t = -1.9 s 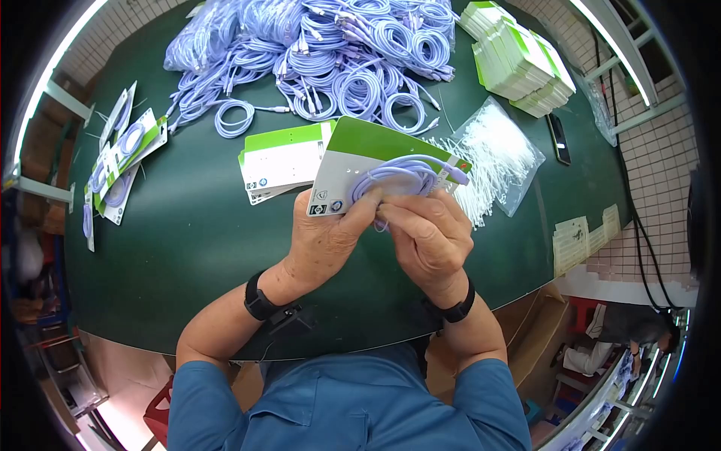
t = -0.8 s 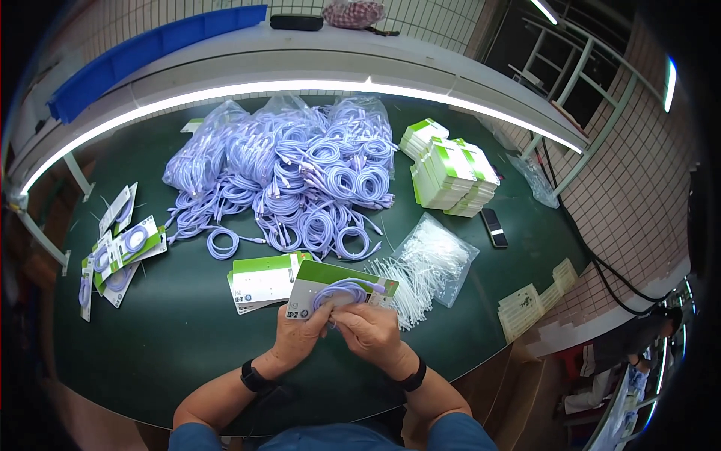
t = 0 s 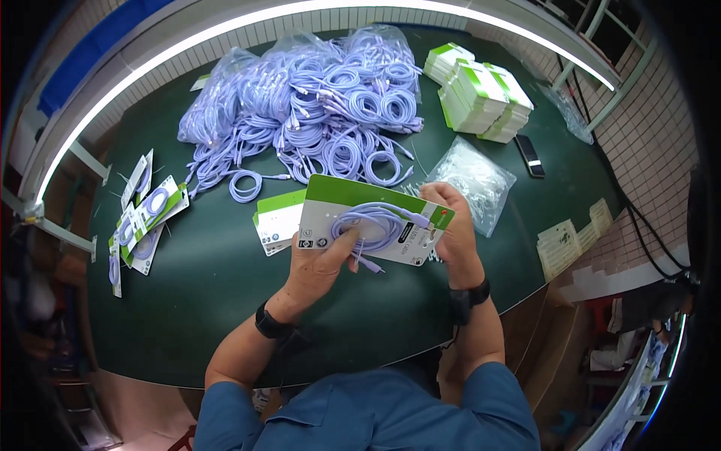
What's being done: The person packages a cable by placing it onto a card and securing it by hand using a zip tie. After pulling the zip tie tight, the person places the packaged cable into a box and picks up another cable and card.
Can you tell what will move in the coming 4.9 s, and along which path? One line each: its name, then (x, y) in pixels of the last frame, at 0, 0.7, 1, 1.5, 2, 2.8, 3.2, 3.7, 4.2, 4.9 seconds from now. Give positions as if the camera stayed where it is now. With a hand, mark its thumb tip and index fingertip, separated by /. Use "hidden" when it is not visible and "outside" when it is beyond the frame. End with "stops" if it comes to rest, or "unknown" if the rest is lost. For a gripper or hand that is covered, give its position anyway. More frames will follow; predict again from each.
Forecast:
green and white packaging card: (372, 221) (386, 248) (386, 249) (385, 245) (378, 250) (364, 263) (360, 266) (356, 266) (359, 272) (356, 231)
coiled lavender USB cable: (370, 227) (383, 259) (383, 260) (383, 257) (373, 262) (364, 272) (359, 275) (355, 273) (354, 279) (348, 230)
white zip tie: hidden hidden hidden hidden hidden (371, 249) (369, 254) (369, 254) (368, 264) (350, 250)
left hand: (353, 233)/(356, 224) (364, 257)/(366, 240) (365, 258)/(366, 241) (370, 257)/(371, 239) (360, 260)/(366, 239) (359, 269)/(364, 249) (353, 270)/(356, 253) (354, 266)/(350, 260) (352, 273)/(349, 265) (311, 235)/(305, 218)
right hand: (425, 192)/(420, 189) (395, 238)/(366, 235) (394, 240)/(366, 234) (376, 227)/(378, 229) (373, 235)/(374, 241) (372, 234)/(377, 239) (367, 244)/(373, 247) (369, 241)/(375, 244) (369, 257)/(374, 258) (392, 219)/(388, 209)

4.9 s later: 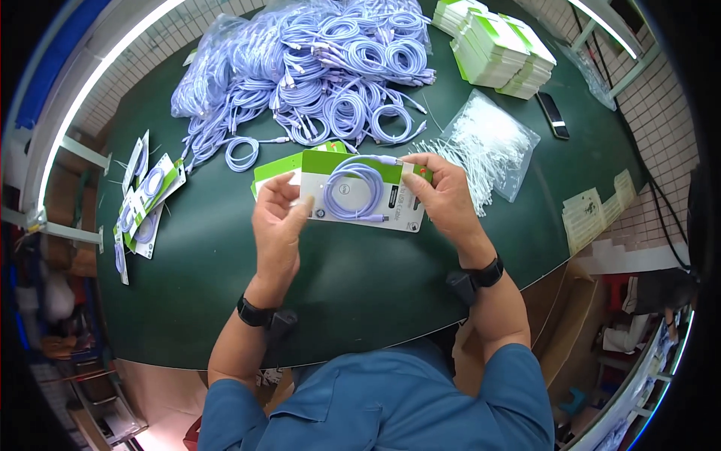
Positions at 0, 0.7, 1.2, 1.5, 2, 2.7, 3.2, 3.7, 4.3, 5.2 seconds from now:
green and white packaging card: (363, 192) (343, 176) (363, 178) (364, 181) (368, 187) (369, 182) (363, 199) (364, 215) (359, 209) (356, 205)
coiled lavender USB cable: (354, 191) (329, 192) (349, 194) (350, 196) (353, 204) (353, 198) (355, 211) (362, 223) (358, 219) (361, 214)
white zip tie: (357, 213) (352, 202) hidden hidden hidden hidden hidden (356, 201) (357, 196) (352, 194)
left hand: (312, 198)/(306, 179) (319, 190)/(308, 185) (338, 190)/(331, 184) (341, 192)/(337, 179) (347, 200)/(341, 176) (349, 199)/(342, 174) (341, 215)/(346, 185) (348, 230)/(358, 213) (348, 229)/(344, 220) (353, 221)/(346, 214)
right hand: (404, 177)/(399, 165) (392, 181)/(398, 152) (373, 201)/(373, 189) (376, 205)/(374, 190) (376, 215)/(369, 193) (382, 201)/(381, 185) (384, 202)/(389, 172) (378, 226)/(381, 212) (373, 220)/(378, 209) (364, 216)/(369, 203)

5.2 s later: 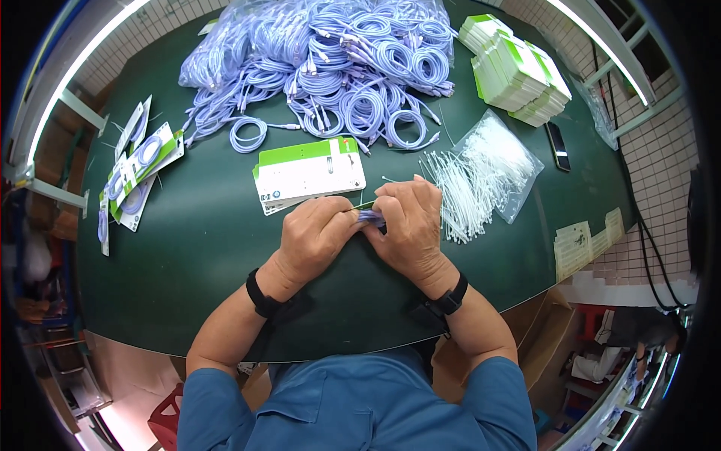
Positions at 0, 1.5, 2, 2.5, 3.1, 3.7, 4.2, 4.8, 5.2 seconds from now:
green and white packaging card: (365, 207) (357, 212) (356, 209) (383, 227) (391, 244) (394, 244) (394, 247) stops
coiled lavender USB cable: (368, 218) (362, 222) (358, 221) (368, 235) (382, 251) stops
white zip tie: (362, 196) (349, 203) (358, 197) (376, 212) (380, 227) (385, 228) (385, 228) (382, 235) (381, 237)
white zip tie: (391, 179) (391, 179) (391, 179) (391, 179) (396, 180) (435, 166) (414, 186) (391, 202) (386, 208)
left hand: (359, 224)/(354, 216) (345, 227)/(345, 221) (341, 222)/(343, 217) (352, 232)/(353, 227) (363, 249)/(365, 245) (364, 249)/(365, 247) (364, 256)/(368, 250) stops
right hand: (370, 220)/(379, 208) (365, 223)/(377, 212) (366, 221)/(375, 209) (431, 189)/(437, 180) (410, 187)/(417, 181) (437, 166)/(440, 163) (410, 179)/(410, 181) (389, 198)/(387, 200) (384, 204)/(384, 206)

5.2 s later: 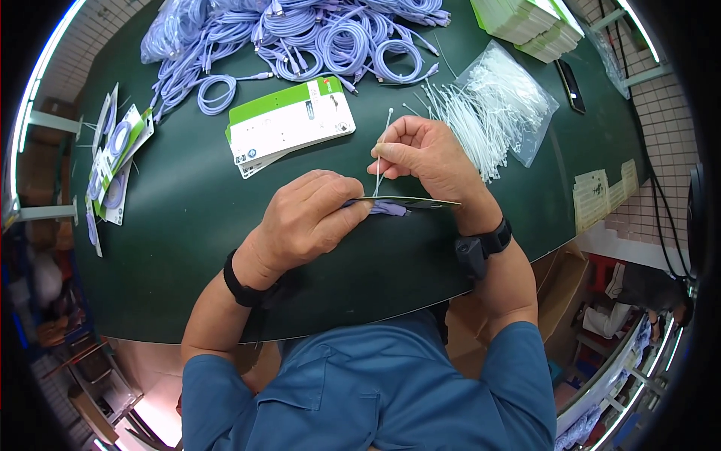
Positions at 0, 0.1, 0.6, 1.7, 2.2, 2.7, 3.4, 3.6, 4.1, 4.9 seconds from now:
green and white packaging card: (394, 203) (394, 202) (392, 204) (395, 203) (357, 199) (359, 204) (361, 204) (360, 199) (344, 181) (360, 179)
coiled lavender USB cable: (383, 209) (383, 208) (385, 210) (385, 213) (354, 197) (357, 202) (359, 199) (361, 195) (343, 179) (357, 173)
white zip tie: (380, 152) (379, 154) (376, 186) (367, 169) (354, 143) (355, 146) (358, 162) (362, 151) (331, 107) (366, 111)
left hand: (358, 213)/(358, 205) (358, 213)/(358, 205) (357, 212)/(360, 204) (361, 206)/(360, 205) (347, 186)/(347, 173) (346, 187)/(352, 172) (348, 182)/(352, 168) (347, 177)/(353, 162) (332, 153)/(336, 135) (341, 155)/(345, 141)
right hand: (378, 147)/(379, 150) (377, 148)/(378, 150) (372, 168)/(374, 167) (377, 167)/(365, 147) (367, 185)/(360, 159) (366, 183)/(360, 159) (365, 158)/(368, 151) (367, 142)/(372, 137) (347, 115)/(351, 102) (359, 122)/(367, 117)

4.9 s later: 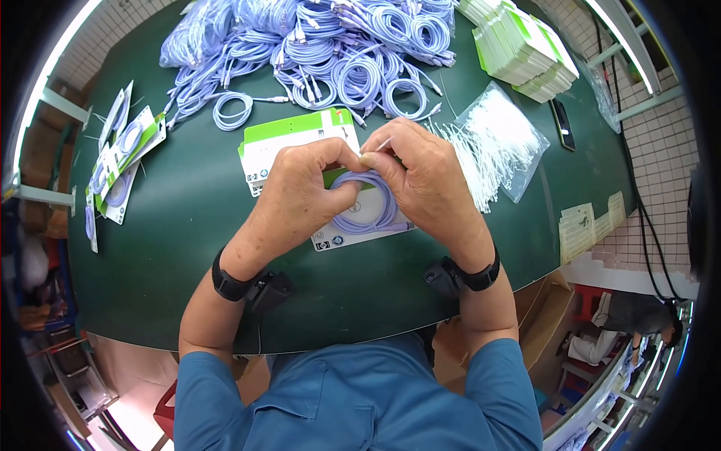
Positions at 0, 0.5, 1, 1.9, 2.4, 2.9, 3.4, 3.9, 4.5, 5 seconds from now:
green and white packaging card: (365, 207) (368, 214) (371, 214) (369, 213) (372, 215) stops
white zip tie: (379, 148) (379, 140) (378, 135) (377, 155) (367, 167) (377, 170) (390, 193) stops
left hand: (350, 184)/(354, 172) (356, 187)/(362, 173) (359, 188)/(366, 175) (353, 188)/(363, 173) (357, 184)/(360, 174) (356, 187)/(373, 170) (360, 194)/(383, 176) stops
right hand: (370, 157)/(378, 152) (368, 143)/(377, 143) (370, 140)/(380, 140) (375, 149)/(366, 138) (372, 164)/(358, 154) (389, 194)/(376, 184) (391, 216)/(387, 212) (386, 210)/(394, 212) stops

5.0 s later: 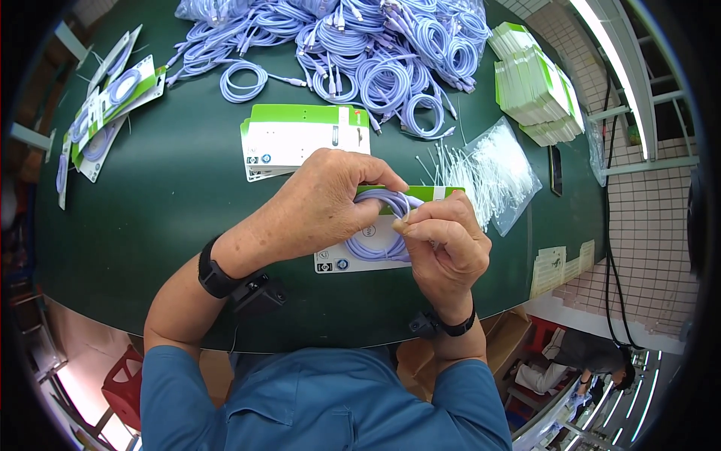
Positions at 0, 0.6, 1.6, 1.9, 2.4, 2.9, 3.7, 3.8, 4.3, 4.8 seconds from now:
green and white packaging card: (383, 229) (381, 227) (404, 236) (404, 237) (399, 243) (387, 240) (382, 245) (380, 243) (396, 156) (379, 177)
coiled lavender USB cable: (377, 225) (375, 222) (385, 233) (386, 231) (382, 241) (377, 242) (365, 246) (364, 245) (372, 181) (373, 201)
white zip tie: (404, 206) (397, 200) (397, 205) (397, 205) (395, 218) (381, 210) (367, 216) (367, 216) hidden hidden
left hand: (368, 203)/(395, 189) (369, 201)/(393, 188) (373, 205)/(402, 192) (379, 208)/(407, 192) (375, 220)/(413, 203) (365, 246)/(379, 232) (367, 251)/(365, 241) (366, 249)/(365, 239) (354, 156)/(351, 145) (377, 191)/(392, 163)
right hand: (397, 225)/(409, 231) (390, 215)/(395, 217) (423, 239)/(401, 195) (430, 217)/(404, 187) (397, 197)/(404, 193) (394, 201)/(391, 201) (381, 209)/(378, 205) (379, 208)/(376, 207) (424, 174)/(408, 150) (403, 182)/(381, 161)

